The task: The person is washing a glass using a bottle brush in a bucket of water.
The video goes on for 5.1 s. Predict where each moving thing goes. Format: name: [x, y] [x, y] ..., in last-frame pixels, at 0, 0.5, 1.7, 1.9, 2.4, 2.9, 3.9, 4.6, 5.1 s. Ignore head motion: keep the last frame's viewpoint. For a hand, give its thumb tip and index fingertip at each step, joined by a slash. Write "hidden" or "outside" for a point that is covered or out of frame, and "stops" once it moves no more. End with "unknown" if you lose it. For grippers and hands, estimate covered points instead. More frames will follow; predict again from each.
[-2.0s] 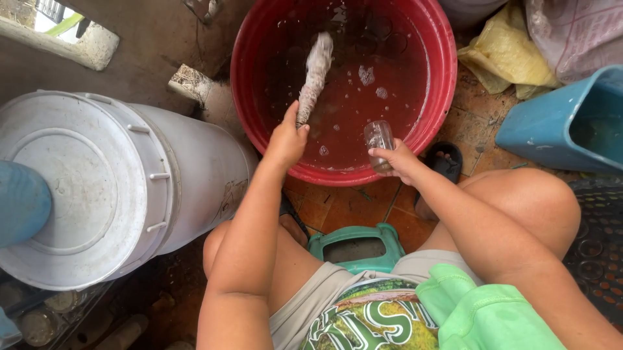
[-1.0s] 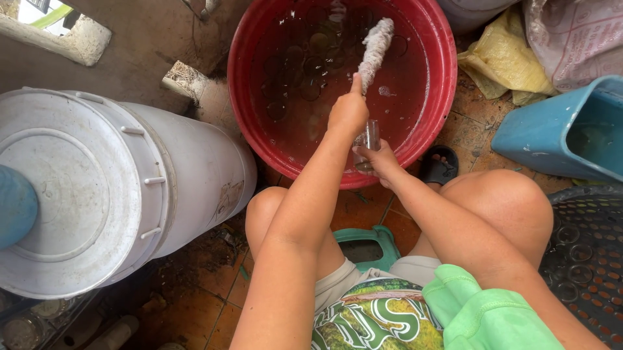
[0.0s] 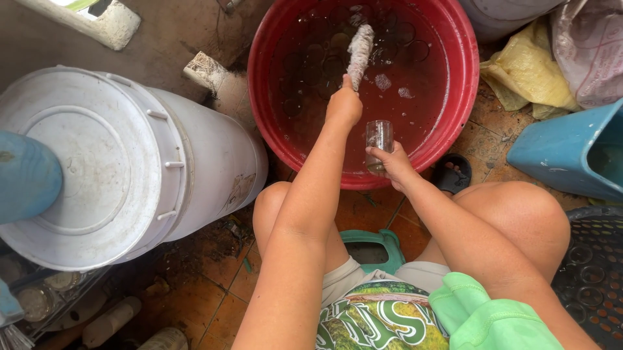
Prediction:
clear drinking glass: [379, 146] [374, 145] [375, 145] [377, 146] [379, 146] [382, 145] [394, 142] [399, 142] [401, 142]
white cloth-wrapped bottle brush: [357, 60] [337, 61] [275, 66] [279, 91] [276, 100] [310, 111] [311, 67] [348, 60] [359, 59]
left hand: [358, 96]/[344, 78] [336, 94]/[326, 74] [273, 101]/[263, 83] [279, 120]/[267, 107] [275, 132]/[263, 117] [298, 146]/[292, 125] [314, 103]/[300, 82] [337, 101]/[331, 79] [352, 95]/[342, 76]
right hand: [365, 147]/[380, 142] [363, 149]/[371, 141] [364, 150]/[377, 140] [365, 149]/[381, 142] [367, 149]/[384, 141] [368, 149]/[385, 140] [380, 146]/[398, 139] [386, 146]/[403, 137] [386, 146]/[405, 138]

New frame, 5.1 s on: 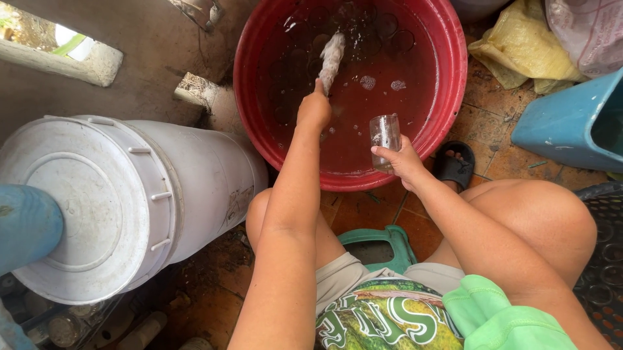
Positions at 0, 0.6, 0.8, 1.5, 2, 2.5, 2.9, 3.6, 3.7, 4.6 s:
clear drinking glass: [386, 141] [382, 142] [379, 143] [374, 154] [369, 167] [382, 194] [377, 196] [382, 190] [385, 189] [365, 154]
white cloth-wrapped bottle brush: [330, 64] [349, 74] [340, 62] [311, 153] [319, 166] [307, 158] [300, 167] [303, 159] [305, 152] [278, 138]
left hand: [328, 102]/[317, 83] [338, 107]/[333, 85] [322, 100]/[321, 75] [295, 170]/[298, 150] [305, 177]/[308, 161] [290, 172]/[294, 152] [283, 181]/[285, 161] [281, 177]/[288, 155] [284, 175]/[289, 151] [295, 156]/[278, 136]
right hand: [370, 148]/[390, 135] [367, 148]/[387, 134] [367, 152]/[382, 136] [361, 165]/[382, 148] [359, 173]/[383, 162] [373, 199]/[386, 183] [368, 204]/[384, 184] [372, 199]/[385, 179] [375, 197]/[384, 178] [353, 159]/[371, 145]

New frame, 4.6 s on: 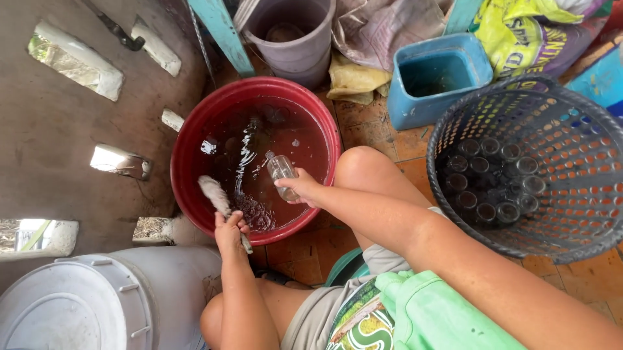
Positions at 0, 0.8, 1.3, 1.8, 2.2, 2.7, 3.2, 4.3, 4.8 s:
clear drinking glass: [285, 178] [304, 160] [305, 156] [301, 152] [299, 152] [293, 157] [290, 156] [287, 148] [284, 150]
white cloth-wrapped bottle brush: [222, 206] [214, 184] [224, 200] [229, 181] [247, 179] [250, 190] [270, 200] [299, 209] [297, 214]
left hand: [241, 212]/[222, 207] [233, 203]/[213, 197] [233, 209]/[228, 210] [241, 211]/[224, 202] [251, 217]/[239, 204] [251, 221]/[240, 210] [267, 219]/[260, 209] [284, 234]/[283, 220] [282, 238]/[283, 222]
right hand: [275, 182]/[289, 173] [295, 169]/[306, 157] [296, 163]/[309, 155] [295, 158]/[312, 150] [291, 159]/[309, 149] [285, 164]/[304, 153] [283, 164]/[300, 155] [281, 157]/[298, 146] [276, 157]/[295, 147]

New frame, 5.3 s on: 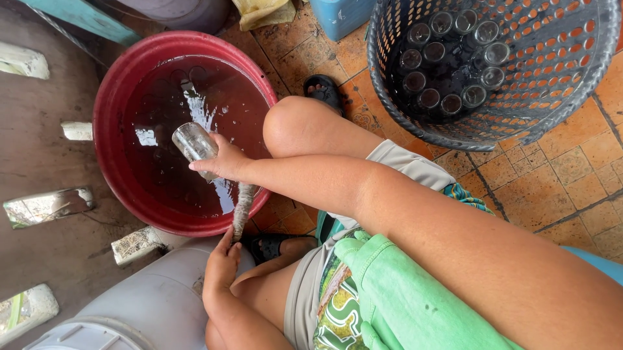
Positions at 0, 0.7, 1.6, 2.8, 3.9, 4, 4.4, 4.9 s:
clear drinking glass: [199, 149] [196, 147] [170, 151] [128, 34] [125, 44] [125, 47] [121, 51] [113, 58]
white cloth-wrapped bottle brush: [243, 204] [243, 203] [170, 200] [198, 136] [150, 99] [144, 99] [129, 116] [135, 145]
left hand: [236, 244]/[232, 225] [236, 243]/[231, 231] [193, 232]/[177, 228] [218, 169]/[208, 157] [176, 118]/[164, 114] [172, 119]/[160, 115] [160, 127]/[147, 129] [162, 152]/[152, 155]
right hand: [192, 167]/[210, 135] [190, 164]/[209, 134] [171, 168]/[173, 136] [120, 32]/[139, 31] [125, 42]/[145, 46] [124, 45]/[144, 47] [120, 49]/[142, 52] [113, 56]/[127, 55]

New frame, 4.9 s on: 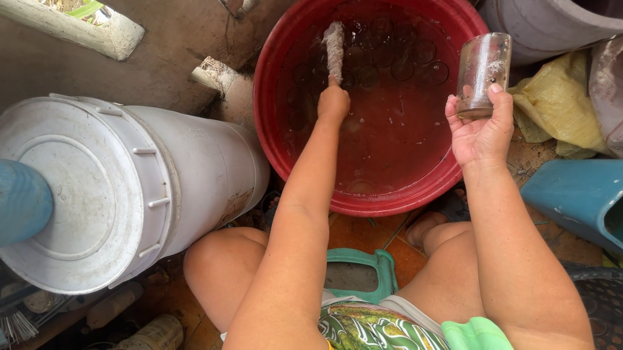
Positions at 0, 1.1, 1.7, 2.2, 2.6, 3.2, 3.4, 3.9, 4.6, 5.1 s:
clear drinking glass: [483, 76] [485, 76] [476, 78] [467, 81] [472, 85] [478, 84] [482, 83] [476, 89] [462, 109] [464, 104]
white cloth-wrapped bottle brush: [335, 56] [374, 78] [355, 84] [342, 115] [330, 138] [331, 93] [317, 89] [302, 125] [307, 165] [342, 116]
left hand: [340, 92]/[328, 76] [369, 117]/[364, 98] [354, 125]/[345, 105] [341, 156]/[334, 137] [332, 178]/[322, 158] [333, 131]/[325, 112] [323, 127]/[313, 111] [308, 159]/[298, 144] [304, 178]/[303, 177] [317, 191]/[328, 157]
right hand: [493, 87]/[487, 83] [496, 87]/[490, 84] [486, 89]/[481, 84] [478, 92]/[474, 87] [483, 95]/[479, 89] [491, 94]/[484, 90] [495, 94]/[486, 89] [488, 95]/[482, 92] [479, 114]/[473, 111] [473, 121]/[477, 104]

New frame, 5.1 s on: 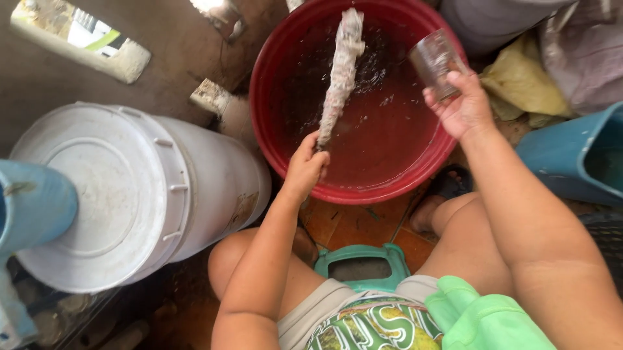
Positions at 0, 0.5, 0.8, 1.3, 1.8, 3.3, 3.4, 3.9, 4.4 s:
clear drinking glass: [439, 66] [420, 86] [436, 79] [450, 83] [420, 77] [420, 77] [417, 78] [427, 73] [422, 73]
white cloth-wrapped bottle brush: [338, 89] [386, 101] [336, 147] [370, 111] hidden [392, 137] [391, 136] [394, 137] [347, 90]
left hand: [324, 160]/[329, 131] [356, 151]/[355, 128] [315, 170]/[316, 162] [348, 152]/[348, 143] unknown
right hand: [449, 77]/[450, 66] [434, 68]/[421, 79] [435, 91]/[425, 82] [473, 68]/[442, 77] [438, 79]/[420, 86] [438, 74]/[417, 83] [436, 82]/[415, 87] [444, 76]/[425, 81] [427, 67]/[412, 77]

